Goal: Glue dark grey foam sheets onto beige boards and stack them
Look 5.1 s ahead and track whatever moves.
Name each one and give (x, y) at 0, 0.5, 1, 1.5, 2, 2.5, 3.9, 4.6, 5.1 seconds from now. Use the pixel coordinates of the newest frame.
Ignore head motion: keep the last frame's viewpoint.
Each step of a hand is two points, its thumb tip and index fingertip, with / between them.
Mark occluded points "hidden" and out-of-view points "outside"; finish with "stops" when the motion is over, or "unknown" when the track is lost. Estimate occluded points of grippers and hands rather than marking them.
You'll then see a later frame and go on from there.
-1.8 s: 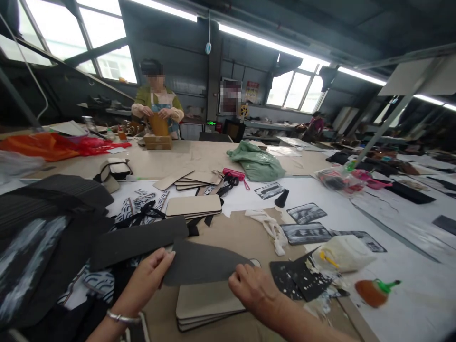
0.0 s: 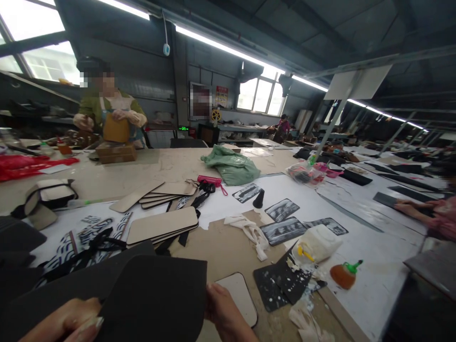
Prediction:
dark grey foam sheet: (157, 298) (199, 341) (203, 315) (204, 316) (203, 314) (203, 315) (208, 311) (201, 318) (204, 315)
beige board: (235, 296) (235, 296) (235, 296) (235, 296) (235, 296) (235, 296) (235, 296) (235, 296) (196, 314)
right hand: (202, 284)/(196, 295) (251, 310)/(252, 319) (245, 290)/(248, 298) (243, 292)/(247, 299) (243, 290)/(247, 299) (244, 291)/(247, 298) (226, 291)/(231, 273) (231, 289)/(239, 272) (230, 289)/(237, 271)

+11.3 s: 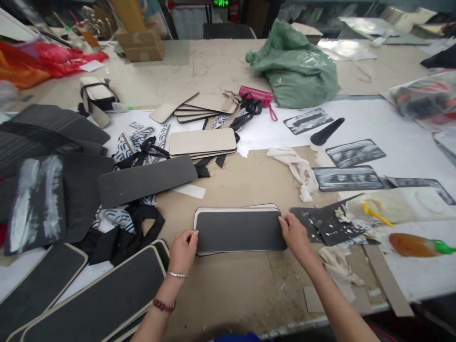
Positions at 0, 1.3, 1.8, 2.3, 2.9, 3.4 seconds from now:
left hand: (196, 232)/(197, 239) (196, 231)/(195, 239) (196, 231)/(194, 239) (193, 231)/(194, 232) (225, 234)/(225, 216) (199, 233)/(197, 222)
right hand: (281, 217)/(283, 223) (279, 218)/(279, 222) (278, 217)/(278, 220) (276, 217)/(278, 221) (244, 223)/(250, 205) (279, 231)/(281, 226)

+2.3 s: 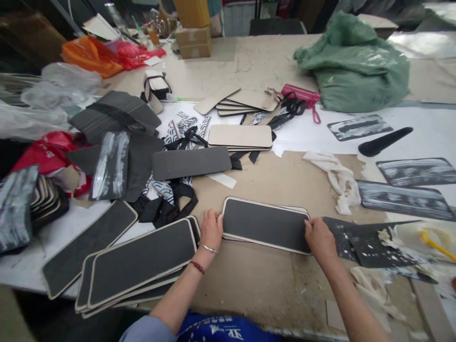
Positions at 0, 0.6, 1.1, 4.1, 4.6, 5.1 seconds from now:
dark grey foam sheet: (266, 225) (259, 223) (267, 223) hidden (130, 264) (130, 264)
beige board: (266, 226) (264, 222) (267, 224) hidden (131, 266) (131, 266)
left hand: (224, 215)/(224, 216) (252, 226)/(254, 209) (228, 218)/(226, 208) unknown
right hand: (307, 222)/(309, 227) (273, 219)/(281, 204) (308, 237)/(311, 232) outside unknown

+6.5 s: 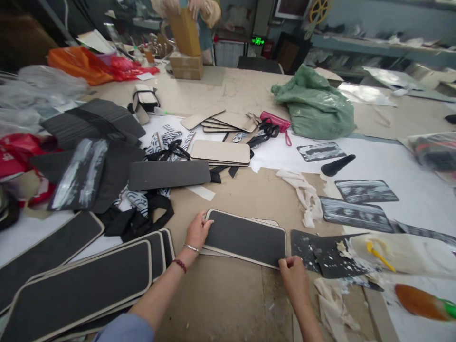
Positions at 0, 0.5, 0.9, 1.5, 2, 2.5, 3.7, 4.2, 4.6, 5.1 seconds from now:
dark grey foam sheet: (246, 238) (243, 237) (242, 237) (243, 237) (243, 236) (243, 238) (265, 259) (261, 276) (262, 285) (264, 297)
beige board: (246, 239) (246, 239) (246, 239) (246, 239) (243, 237) (243, 240) (265, 263) (262, 280) (263, 289) (265, 301)
beige board: hidden hidden hidden hidden hidden hidden (215, 234) (227, 233) (235, 233) (233, 234)
left hand: (210, 221)/(207, 214) (210, 221)/(207, 214) (210, 221)/(207, 216) (210, 221)/(209, 210) (210, 221)/(209, 211) (251, 292)/(257, 292) (225, 241)/(224, 230) unknown

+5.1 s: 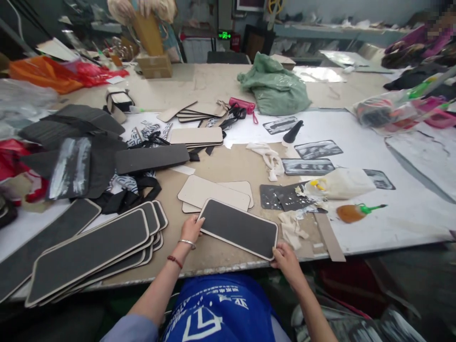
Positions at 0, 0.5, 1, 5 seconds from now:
dark grey foam sheet: (239, 228) (237, 240) (238, 243) hidden
beige board: (239, 229) (237, 240) (238, 244) hidden
right hand: (271, 248)/(272, 249) (270, 249)/(274, 254) (271, 248)/(275, 256) outside

